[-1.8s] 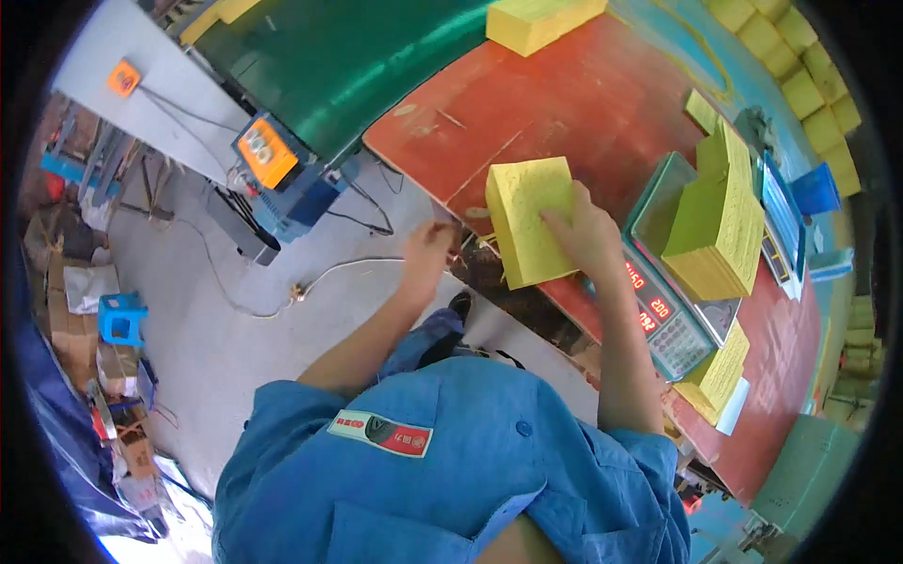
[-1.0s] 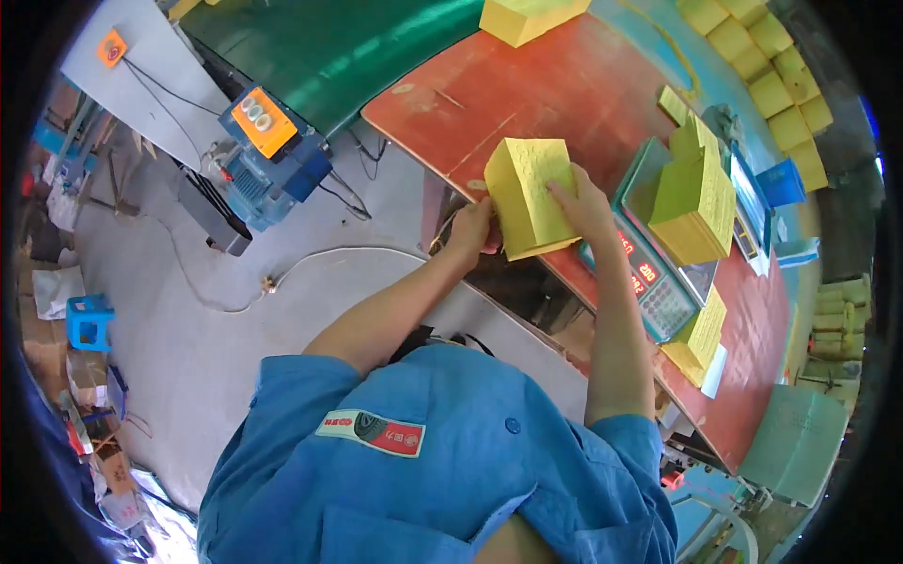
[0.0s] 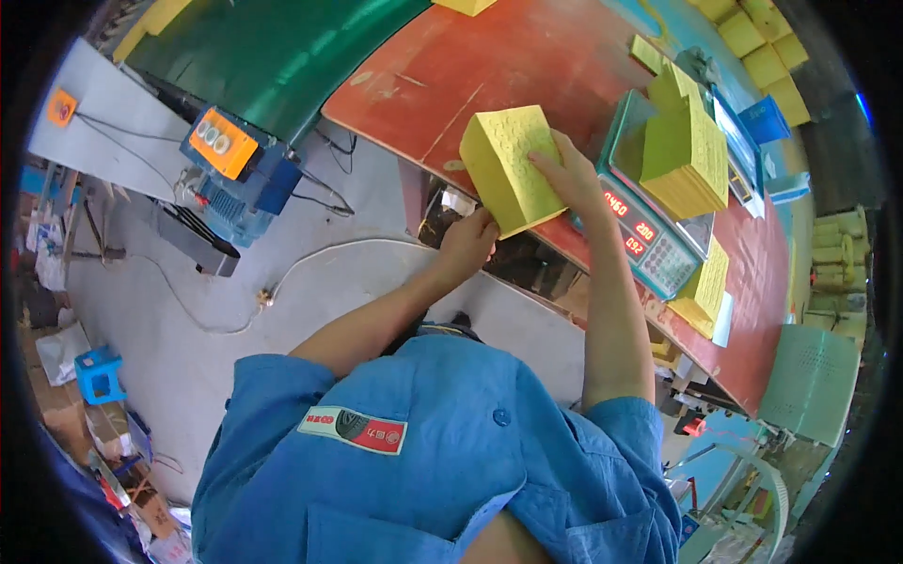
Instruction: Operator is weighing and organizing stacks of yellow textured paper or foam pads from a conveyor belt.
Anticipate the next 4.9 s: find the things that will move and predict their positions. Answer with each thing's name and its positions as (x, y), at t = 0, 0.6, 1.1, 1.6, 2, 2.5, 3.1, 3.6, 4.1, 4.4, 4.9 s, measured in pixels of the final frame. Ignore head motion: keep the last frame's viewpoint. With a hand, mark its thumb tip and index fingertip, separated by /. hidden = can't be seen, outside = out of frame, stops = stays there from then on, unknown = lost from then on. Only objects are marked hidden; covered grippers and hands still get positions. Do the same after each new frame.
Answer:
thick stack of yellow embossed paper: (512, 169) (515, 169) (515, 167) (518, 166) (500, 175) (485, 182) (483, 195) (721, 164) (745, 134) (744, 138) (731, 136)
left hand: (496, 225)/(495, 231) (451, 197)/(443, 190) (463, 166)/(460, 169) (477, 225)/(468, 201) (445, 157)/(466, 168) (448, 183)/(454, 174) (431, 185)/(446, 180) (647, 113)/(653, 120) (726, 85)/(707, 87) (727, 89)/(704, 91) (691, 87)/(674, 89)
right hand: (533, 155)/(546, 134) (531, 154)/(547, 134) (527, 156)/(546, 133) (532, 155)/(547, 136) (497, 173)/(529, 164) (487, 191)/(524, 182) (520, 223)/(507, 218) (718, 216)/(694, 182) (741, 154)/(709, 152) (738, 162)/(708, 155) (732, 170)/(710, 155)

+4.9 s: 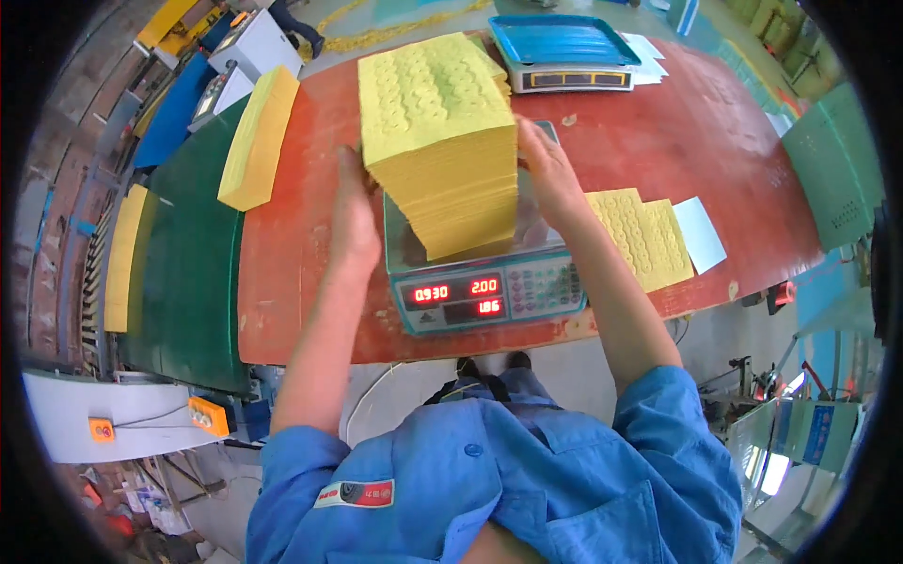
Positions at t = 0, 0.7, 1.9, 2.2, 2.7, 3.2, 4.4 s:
left hand: (356, 140)/(381, 132) (357, 268)/(382, 233) (367, 344)/(392, 335) (401, 325)/(422, 320) (620, 298)/(629, 286) (620, 287)/(627, 271) (623, 288)/(626, 274)
right hand: (513, 126)/(496, 126) (567, 255)/(545, 228) (583, 328)/(565, 319) (588, 327)/(571, 318) (613, 353)/(599, 345) (682, 276)/(682, 269) (684, 253)/(686, 254)

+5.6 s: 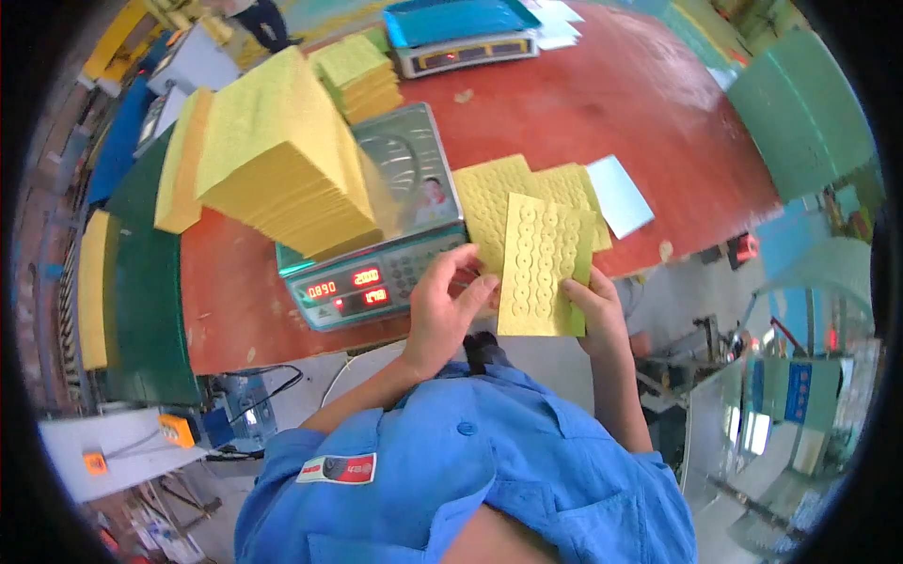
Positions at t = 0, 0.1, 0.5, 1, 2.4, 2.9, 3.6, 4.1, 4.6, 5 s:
thin bunch of yellow embossed sheets: (545, 266) (528, 260) (271, 85) (290, 100) (460, 109) (500, 210) (496, 219) stops
left hand: (496, 285)/(487, 265) (479, 269)/(483, 271) (198, 121)/(212, 142) (230, 121)/(233, 139) (392, 124)/(385, 154) (497, 248)/(496, 210) (511, 290)/(512, 268) (186, 247)/(186, 244) (182, 210)/(182, 208) (179, 209)/(179, 209)
right hand: (565, 286)/(556, 264) (556, 278)/(547, 255) (325, 70)/(334, 42) (315, 79)/(326, 52) (531, 130)/(514, 103) (541, 220)/(544, 197) (511, 250)/(504, 231) (286, 351)/(280, 345) (264, 342)/(262, 336) (258, 344)/(257, 339)

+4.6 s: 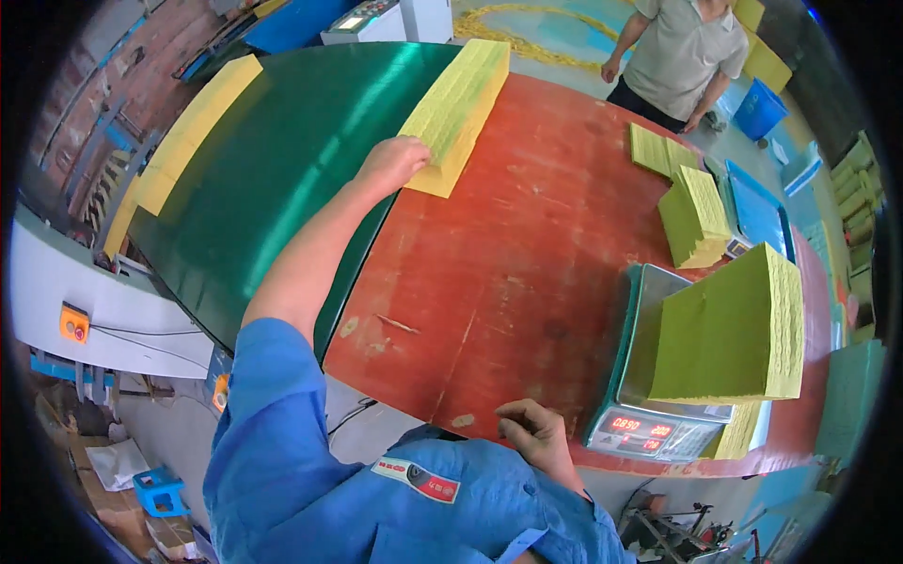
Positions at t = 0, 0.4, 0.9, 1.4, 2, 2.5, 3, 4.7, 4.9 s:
thin bunch of yellow embossed sheets: hidden (430, 130) (515, 389) (554, 474) (662, 505) (796, 478) (854, 352) (771, 299) (764, 304)
left hand: (423, 164)/(423, 160) (421, 159)/(419, 159) (463, 430)/(471, 422) (489, 482)/(496, 476) (582, 499)/(578, 500) (734, 461)/(722, 465) unknown
right hand: (503, 424)/(499, 413) (493, 421)/(488, 412) (533, 381)/(499, 365) (550, 481)/(540, 463) (663, 499)/(662, 480) (777, 463)/(810, 432) unknown

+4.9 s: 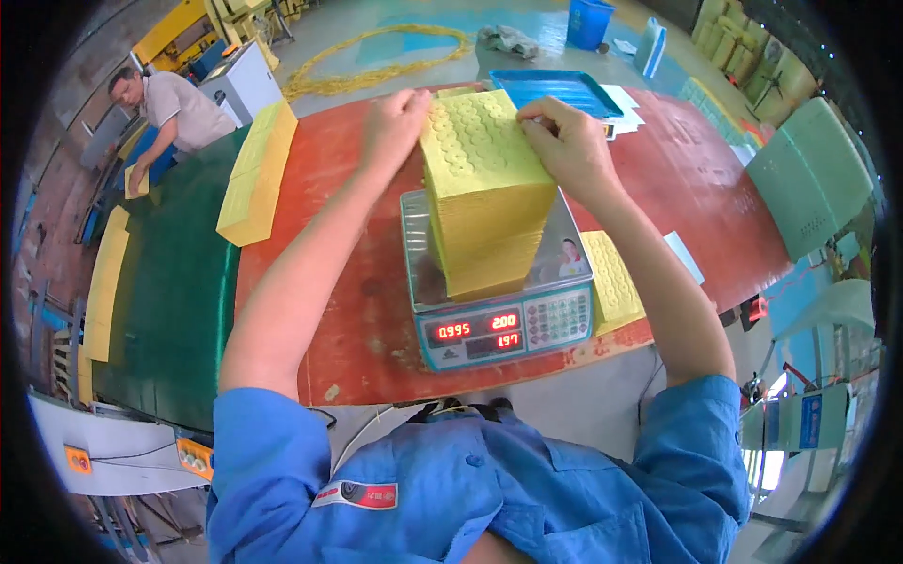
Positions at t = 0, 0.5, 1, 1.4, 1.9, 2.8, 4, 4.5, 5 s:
thick stack of yellow embossed paper: (488, 200) (488, 200) (488, 200) (474, 197) (485, 241) (756, 212) (770, 180) (771, 154) (763, 156)
thick stack of yellow embossed paper: (487, 265) (487, 265) (487, 265) (479, 261) (481, 314) hidden (752, 215) (759, 180) (750, 173)
thin bunch of yellow embossed sheets: (481, 141) (483, 147) (483, 147) (483, 147) (500, 194) (774, 200) (789, 170) (781, 147) (788, 139)
left hand: (424, 98)/(420, 102) (310, 304)/(323, 293) (364, 302)/(382, 291) (377, 136)/(402, 152) (438, 182)/(463, 193) (745, 204)/(727, 195) (744, 204)/(767, 191) (760, 169)/(776, 154) (744, 229)/(755, 210)
right hand: (532, 127)/(529, 116) (602, 249)/(589, 242) (581, 270)/(570, 269) (531, 185)/(520, 179) (541, 241)/(530, 228) (716, 240)/(698, 229) (726, 234)/(731, 217) (736, 199)/(744, 192) (729, 222)/(729, 217)

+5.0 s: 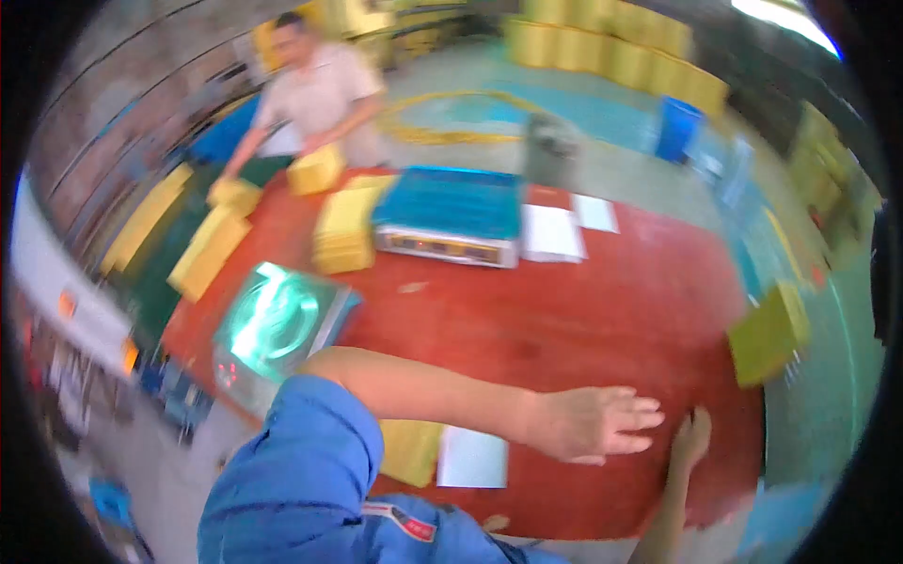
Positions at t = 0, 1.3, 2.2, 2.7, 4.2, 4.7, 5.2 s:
thick stack of yellow embossed paper: hidden (205, 343) (270, 286) stops
left hand: (601, 456)/(641, 436) (200, 328)/(203, 319) (259, 283)/(281, 282) (266, 284)/(270, 266) (210, 371)/(212, 372) (240, 315)/(242, 310) (283, 279)/(288, 277)
right hand: (686, 417)/(692, 409) (219, 401)/(226, 393) (267, 301)/(268, 282) (280, 307)/(281, 291) (278, 303)/(275, 286) stops

